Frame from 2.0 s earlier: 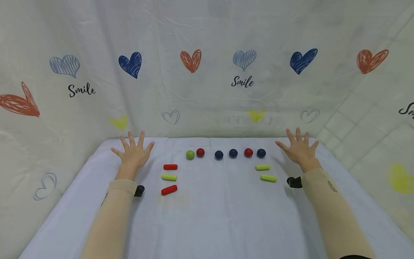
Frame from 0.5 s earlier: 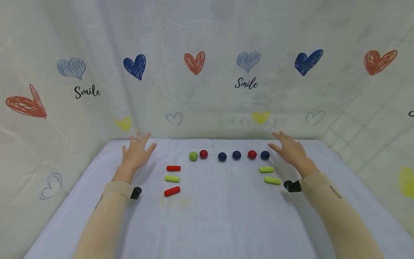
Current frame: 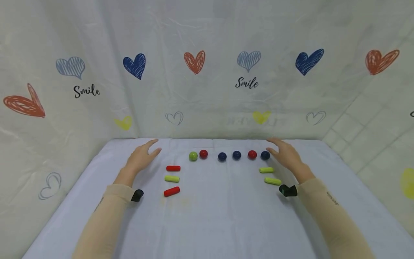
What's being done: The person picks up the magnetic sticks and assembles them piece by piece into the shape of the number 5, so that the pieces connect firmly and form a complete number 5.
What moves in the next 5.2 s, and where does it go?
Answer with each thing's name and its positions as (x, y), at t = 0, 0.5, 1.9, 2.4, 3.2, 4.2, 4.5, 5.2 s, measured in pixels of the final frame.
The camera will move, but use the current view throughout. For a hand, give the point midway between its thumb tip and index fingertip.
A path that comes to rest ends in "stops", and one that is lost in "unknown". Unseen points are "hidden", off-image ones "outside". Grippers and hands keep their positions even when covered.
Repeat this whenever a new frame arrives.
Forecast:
red magnetic stick: (173, 168) (173, 168) (174, 168) (176, 165) (188, 164) (207, 165) (208, 164) (214, 163)
dark blue magnetic ball: (265, 155) (265, 155) (266, 153) (263, 150) (249, 157) (233, 165) (229, 165) (225, 163)
left hand: (163, 145) (171, 151) (177, 170) (180, 167) (192, 165) (212, 166) (213, 165) (217, 164)
right hand: (273, 145) (272, 149) (270, 153) (267, 150) (253, 158) (237, 166) (233, 166) (229, 165)

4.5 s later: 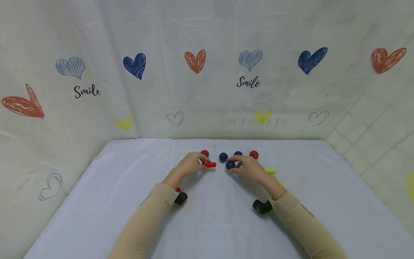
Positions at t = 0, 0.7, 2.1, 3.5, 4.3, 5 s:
red magnetic stick: (209, 165) (215, 164) (220, 168) (219, 167) (215, 165) (214, 166)
green magnetic ball: (194, 157) (194, 157) (194, 157) (196, 154) (201, 161) (203, 164)
left hand: (213, 166) (218, 165) (198, 154) (203, 155) (209, 163) (211, 166)

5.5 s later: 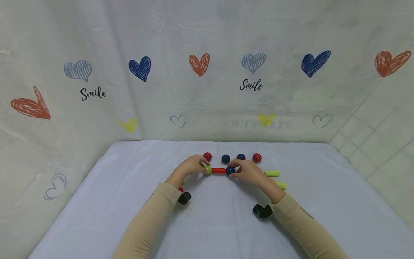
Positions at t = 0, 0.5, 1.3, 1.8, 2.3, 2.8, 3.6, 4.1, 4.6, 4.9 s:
yellow-green magnetic stick: (272, 173) (271, 173) (270, 174) (269, 171) (255, 162) (228, 170) (212, 178) (209, 180) stops
right hand: (235, 172) (249, 164) (273, 172) (272, 173) (258, 164) (232, 171) (217, 176) (215, 176) stops

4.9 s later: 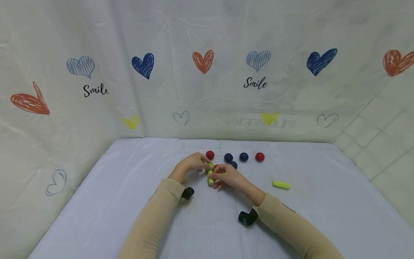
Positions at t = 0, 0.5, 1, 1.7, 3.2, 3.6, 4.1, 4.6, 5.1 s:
dark blue magnetic ball: (244, 157) (244, 157) (243, 157) (242, 155) (208, 190) stops
right hand: (217, 176) (234, 162) (251, 157) (248, 155) (214, 192) (212, 193) (212, 191) (222, 182) (264, 178)

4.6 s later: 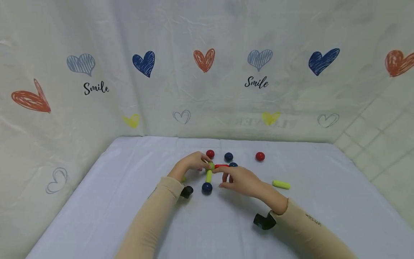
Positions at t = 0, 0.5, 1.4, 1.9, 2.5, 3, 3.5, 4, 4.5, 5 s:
yellow-green magnetic stick: (281, 185) (277, 182) (270, 177) (240, 177) (221, 188) stops
left hand: (217, 167) (215, 162) (216, 190) stops
right hand: (223, 181) (264, 177) (275, 180) (245, 180) (226, 191) (226, 191) (248, 166) (266, 158) stops

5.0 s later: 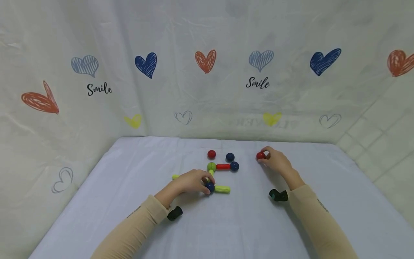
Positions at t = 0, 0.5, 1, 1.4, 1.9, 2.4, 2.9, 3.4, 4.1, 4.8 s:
red magnetic ball: (261, 156) (258, 156) (256, 158) (254, 161) (242, 178) (237, 185) stops
right hand: (266, 157) (263, 157) (262, 158) (257, 162) (247, 180) (241, 187) (236, 188) (239, 187) stops

